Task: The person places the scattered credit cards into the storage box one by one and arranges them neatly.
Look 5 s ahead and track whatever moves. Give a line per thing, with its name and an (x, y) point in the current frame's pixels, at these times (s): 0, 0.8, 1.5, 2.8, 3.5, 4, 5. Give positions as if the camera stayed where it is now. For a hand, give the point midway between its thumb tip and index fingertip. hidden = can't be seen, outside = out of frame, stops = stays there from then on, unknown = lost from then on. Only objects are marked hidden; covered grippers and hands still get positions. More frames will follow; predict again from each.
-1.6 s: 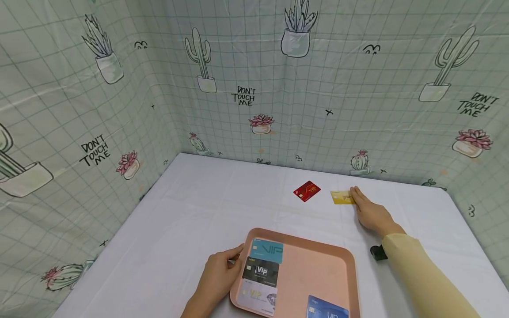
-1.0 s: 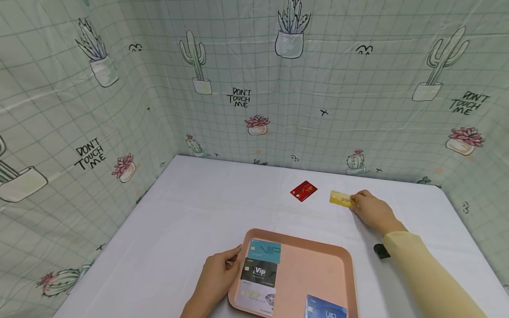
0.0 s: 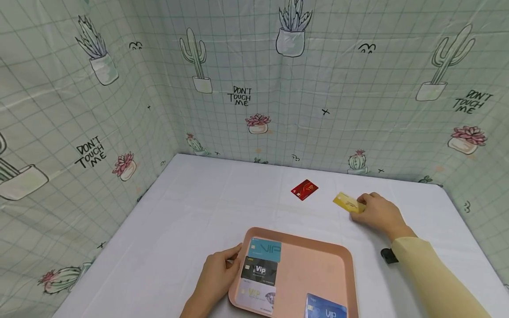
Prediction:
yellow VIP card: (348, 203) (348, 205) (346, 206) (333, 216) (329, 228) (327, 241) (326, 265)
right hand: (355, 208) (355, 210) (353, 211) (343, 221) (339, 232) (338, 245) (335, 269)

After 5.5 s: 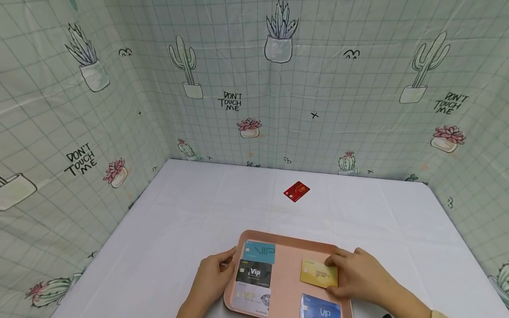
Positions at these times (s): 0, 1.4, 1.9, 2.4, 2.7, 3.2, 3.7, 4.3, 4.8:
yellow VIP card: (319, 274) (320, 286) stops
right hand: (327, 277) (325, 281) (324, 261) (320, 244) (320, 235) (318, 222) (312, 213) (311, 204) (307, 200)

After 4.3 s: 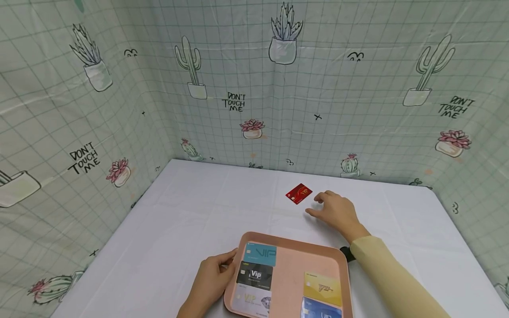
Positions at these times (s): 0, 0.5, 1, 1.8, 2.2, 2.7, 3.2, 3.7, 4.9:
red VIP card: (299, 193) (299, 193) (298, 194) (306, 200) (310, 206) (310, 207) (316, 211) (318, 214) (318, 218)
right hand: (313, 206) (310, 202) (303, 197) (311, 209) (316, 211) (314, 202) (322, 214) (325, 217) (325, 220)

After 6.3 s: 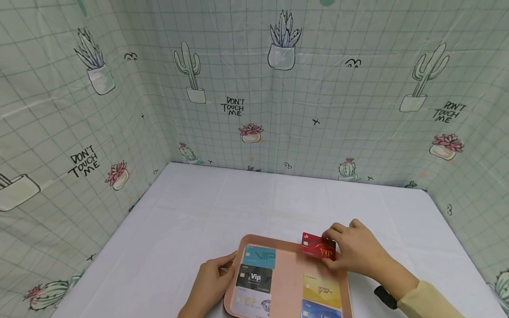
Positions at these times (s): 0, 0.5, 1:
red VIP card: (318, 246) (320, 259) (322, 266)
right hand: (324, 248) (326, 260) (329, 266)

